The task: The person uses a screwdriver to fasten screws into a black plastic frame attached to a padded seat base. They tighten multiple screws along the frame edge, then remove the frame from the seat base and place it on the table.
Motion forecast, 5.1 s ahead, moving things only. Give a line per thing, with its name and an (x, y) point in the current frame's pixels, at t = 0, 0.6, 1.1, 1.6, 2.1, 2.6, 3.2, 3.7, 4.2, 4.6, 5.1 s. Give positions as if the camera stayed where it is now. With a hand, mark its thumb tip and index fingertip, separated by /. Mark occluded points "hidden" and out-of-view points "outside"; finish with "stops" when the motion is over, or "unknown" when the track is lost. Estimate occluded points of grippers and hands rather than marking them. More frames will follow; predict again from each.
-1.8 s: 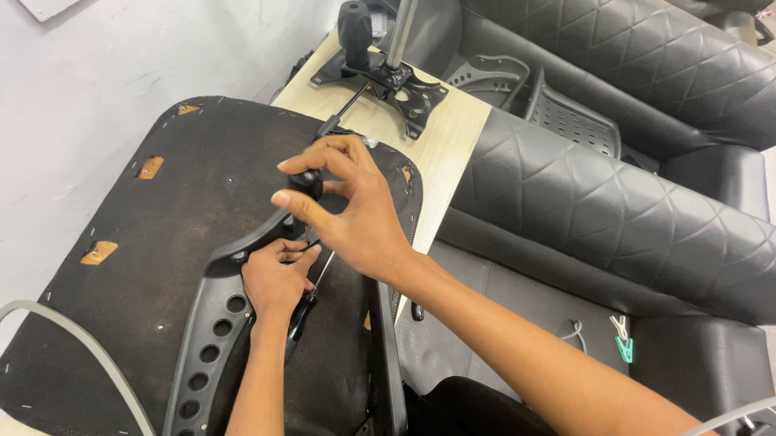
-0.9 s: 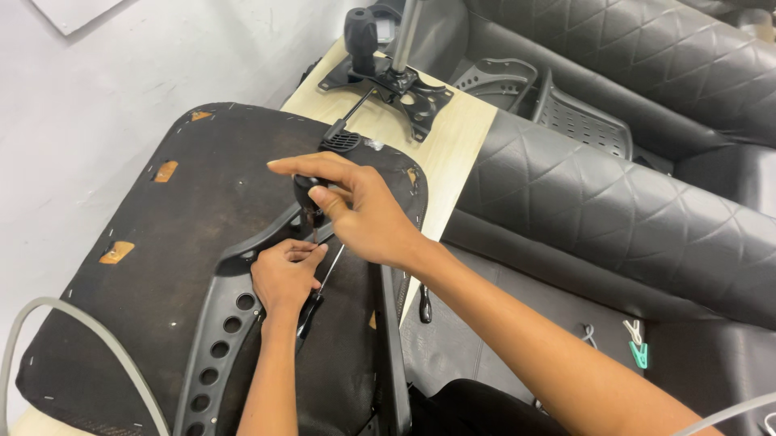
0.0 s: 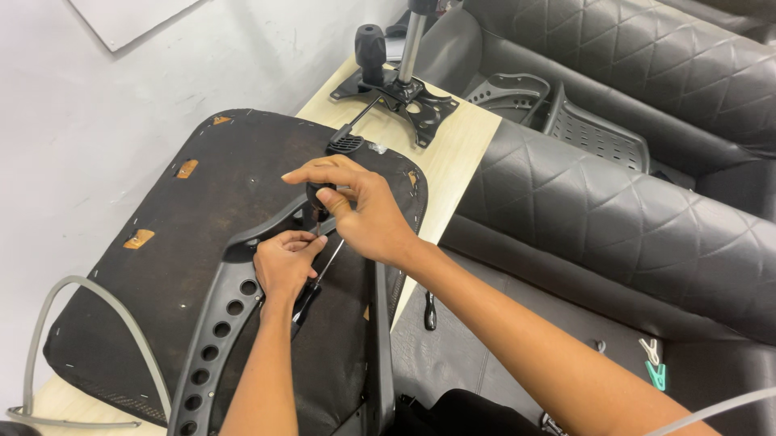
black-handled screwdriver: (319, 206) (307, 199) (305, 199) (299, 191) (303, 196) (306, 200) (311, 193) (301, 197) (303, 195) (307, 191) (306, 197)
right hand: (321, 195)/(289, 180) (288, 208)/(278, 176) (322, 196)/(292, 159) (278, 186)/(287, 161) (289, 183)/(290, 155) (295, 186)/(285, 158) (310, 171)/(305, 149) (281, 177)/(290, 151) (287, 174)/(286, 157) (301, 170)/(289, 151) (311, 182)/(285, 164)

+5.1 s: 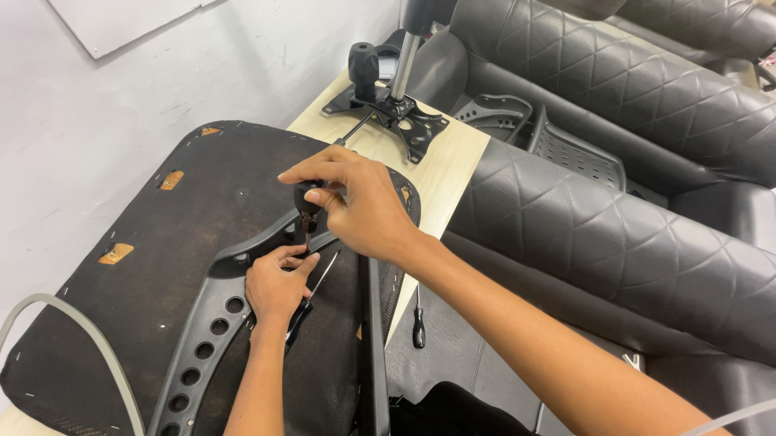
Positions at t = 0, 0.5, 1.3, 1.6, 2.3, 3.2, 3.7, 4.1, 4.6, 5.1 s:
black-handled screwdriver: (307, 213) (310, 211) (318, 192) (312, 190) (297, 179) (303, 189) (317, 189) (321, 192) (315, 202) (319, 198)
right hand: (313, 197)/(286, 179) (307, 199)/(295, 168) (306, 188)/(302, 164) (310, 183)/(292, 156) (281, 165)/(278, 150) (286, 186)/(280, 166) (325, 181)/(314, 150) (325, 185)/(327, 161) (320, 194)/(312, 176) (324, 186)/(325, 168)

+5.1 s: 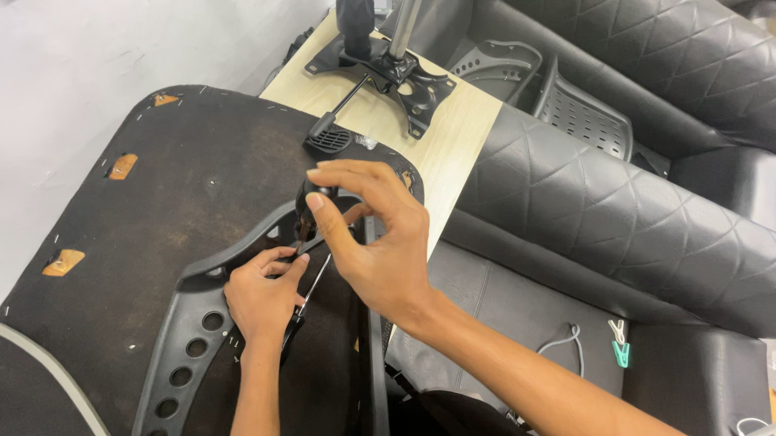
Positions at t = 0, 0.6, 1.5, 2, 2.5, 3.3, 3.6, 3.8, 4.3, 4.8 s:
black-handled screwdriver: (308, 216) (300, 214) (295, 222) (295, 214) (283, 211) (294, 213) (296, 207) (304, 212) (301, 226) (294, 212)
black plastic armrest frame with holes: (202, 304) (202, 302) (206, 301) (208, 302) (209, 299) (204, 293) (200, 291) (201, 287) stops
right hand: (313, 200)/(315, 175) (305, 183)/(281, 163) (269, 140)/(309, 196) (255, 142)/(284, 201) (235, 140)/(250, 192) (280, 187)/(284, 196) (271, 185)/(264, 178) (310, 196)/(265, 193) (297, 198)/(331, 199) (278, 207)/(252, 154)

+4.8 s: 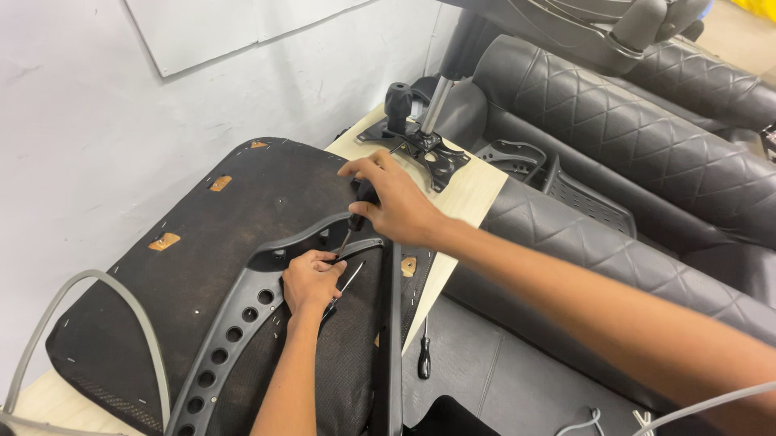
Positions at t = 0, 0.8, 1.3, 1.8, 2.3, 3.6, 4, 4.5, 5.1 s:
black-handled screwdriver: (359, 216) (432, 188) (504, 249) (455, 276) (448, 259) (451, 302) (461, 302) (472, 320) (468, 348)
black plastic armrest frame with holes: (261, 283) (264, 286) (264, 286) (264, 286) (264, 286) (264, 286) (264, 286) (264, 286) (277, 283)
left hand: (343, 265)/(334, 260) (333, 275)/(322, 270) (356, 300)/(342, 293) (404, 269)/(392, 260) (409, 251)/(401, 246) (400, 248)/(396, 245) (380, 265)/(377, 265) (372, 281)/(384, 273) (421, 307)/(393, 298)
right hand: (348, 211)/(339, 173) (463, 160)/(465, 148) (550, 183)/(545, 177) (424, 270)/(426, 263) (420, 256)/(423, 251) (405, 250)/(405, 255) (424, 248)/(424, 253) (442, 267)/(441, 272) (435, 289)/(434, 293)

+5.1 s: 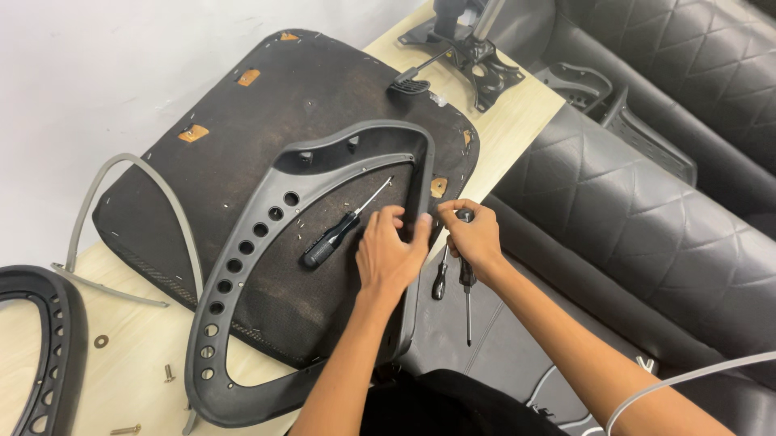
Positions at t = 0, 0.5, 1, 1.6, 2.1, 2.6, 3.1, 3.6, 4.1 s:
black-handled screwdriver: (467, 269) (423, 194) (432, 188) (474, 221) (474, 222) (473, 184) (479, 119) (465, 112) (461, 116)
left hand: (424, 223)/(399, 214) (383, 191)/(378, 191) (402, 166)/(400, 166) (405, 164)/(408, 166) (404, 161)/(404, 166) (405, 167)/(403, 166) (401, 174)/(404, 160) (398, 179)/(403, 159) (399, 180)/(403, 162)
right hand: (441, 210)/(441, 214) (402, 201)/(408, 185) (411, 186)/(419, 179) (459, 177)/(459, 175) (459, 177)/(457, 174) (460, 129)/(460, 132) (491, 52)/(495, 71) (485, 57)/(490, 71) (480, 70)/(484, 81)

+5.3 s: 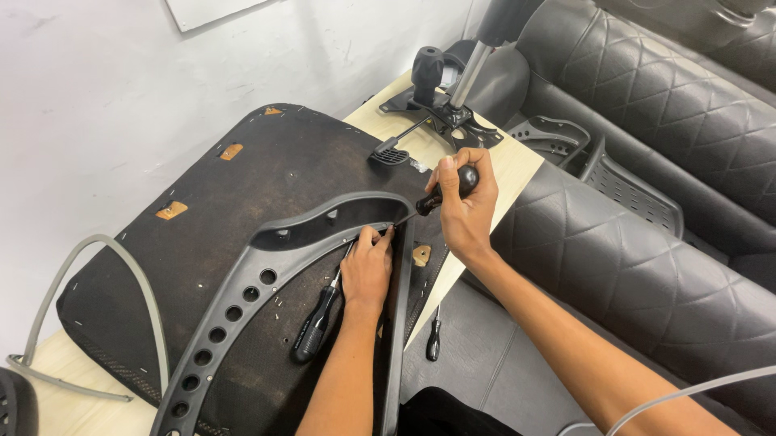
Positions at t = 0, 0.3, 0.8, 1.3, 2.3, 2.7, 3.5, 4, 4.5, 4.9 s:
black-handled screwdriver: (438, 196) (434, 195) (414, 181) (413, 178) (430, 191) (431, 186) (451, 198) (427, 193) (439, 184) (429, 186)
left hand: (387, 246)/(391, 228) (387, 242)/(391, 228) (392, 231)/(385, 227) (400, 229)/(394, 229) (386, 239)/(379, 222) (426, 255)/(387, 226) (427, 260)/(397, 246) (404, 236)/(379, 221) (381, 261)/(393, 226) (380, 261)/(390, 230)
right hand: (445, 158)/(452, 167) (440, 158)/(445, 166) (402, 156)/(412, 145) (404, 153)/(410, 143) (433, 175)/(452, 140) (443, 174)/(447, 147) (468, 178)/(479, 163) (445, 169)/(439, 155) (456, 153)/(444, 142) (440, 156)/(432, 146)

